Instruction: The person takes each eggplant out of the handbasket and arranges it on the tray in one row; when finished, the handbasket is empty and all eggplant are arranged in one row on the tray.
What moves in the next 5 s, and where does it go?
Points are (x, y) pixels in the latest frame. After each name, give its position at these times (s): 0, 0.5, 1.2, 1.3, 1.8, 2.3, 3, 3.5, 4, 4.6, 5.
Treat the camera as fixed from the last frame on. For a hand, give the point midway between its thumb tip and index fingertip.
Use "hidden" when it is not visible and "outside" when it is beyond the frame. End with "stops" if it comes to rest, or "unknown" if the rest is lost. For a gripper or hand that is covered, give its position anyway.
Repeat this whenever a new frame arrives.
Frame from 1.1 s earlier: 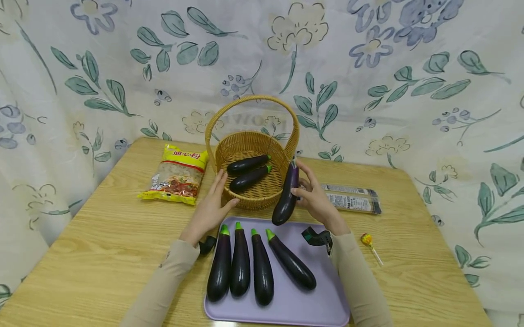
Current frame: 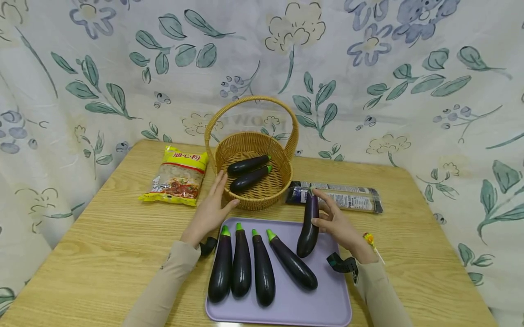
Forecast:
purple eggplant with pale stem: (310, 225) (304, 237) (295, 250) (294, 250) (293, 254) stops
right hand: (307, 205) (297, 216) (284, 230) (284, 231) (283, 233) (281, 238) (282, 239) (287, 234) (291, 210) (282, 178) (277, 163)

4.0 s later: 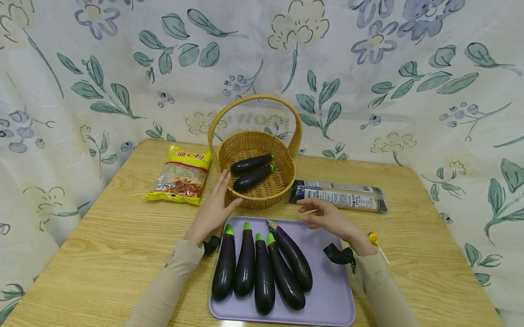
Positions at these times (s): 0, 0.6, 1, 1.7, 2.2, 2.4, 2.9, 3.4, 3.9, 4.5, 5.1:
right hand: (295, 210) (285, 177) (280, 163) (266, 154) (259, 154) (256, 154) (253, 154) (253, 155) (253, 157) stops

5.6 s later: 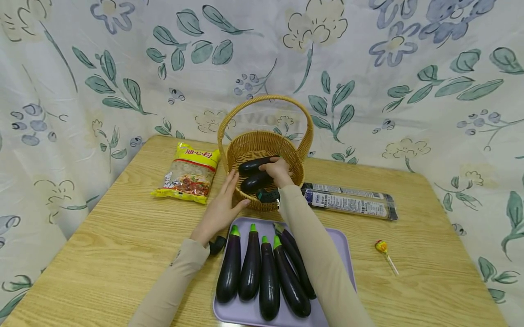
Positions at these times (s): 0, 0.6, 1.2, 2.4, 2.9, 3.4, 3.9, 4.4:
dark eggplant with bright green stem: (257, 181) (252, 179) (249, 175) (283, 164) (294, 179) (298, 186) (311, 198) (315, 208)
right hand: (260, 163) (253, 163) (248, 163) (282, 149) (292, 163) (296, 170) (309, 181) (313, 190)

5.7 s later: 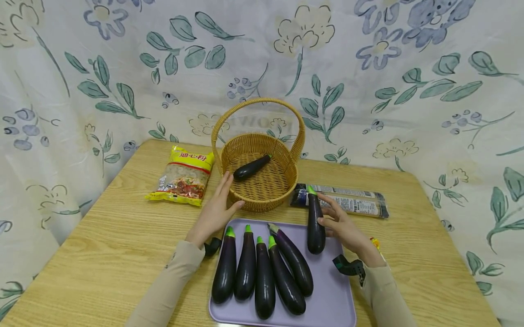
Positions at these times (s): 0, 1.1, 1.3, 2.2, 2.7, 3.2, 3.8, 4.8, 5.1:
dark eggplant with bright green stem: (315, 223) (312, 238) (312, 244) (311, 254) (312, 262) stops
right hand: (313, 206) (307, 224) (305, 228) (302, 238) (303, 242) (304, 241) (307, 226) (286, 175) (280, 169)

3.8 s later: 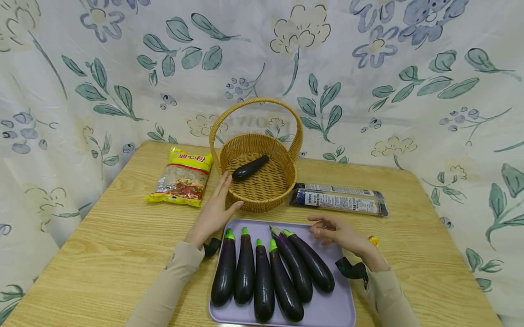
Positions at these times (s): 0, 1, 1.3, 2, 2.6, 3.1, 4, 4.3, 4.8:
right hand: (306, 226) (284, 175) (278, 169) (270, 164) (267, 162) (267, 159) (259, 156) (256, 156) (255, 155)

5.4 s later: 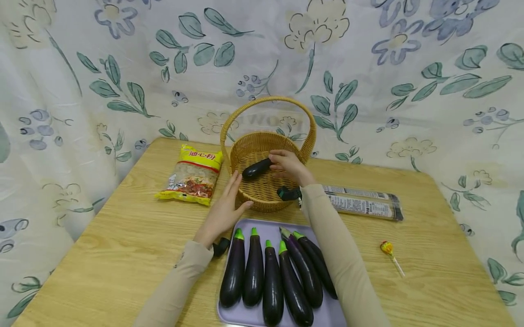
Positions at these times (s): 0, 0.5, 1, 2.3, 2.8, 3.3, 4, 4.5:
right hand: (265, 155) (265, 154) (264, 154) (252, 157) (244, 162) (246, 162) (246, 155) (251, 153)

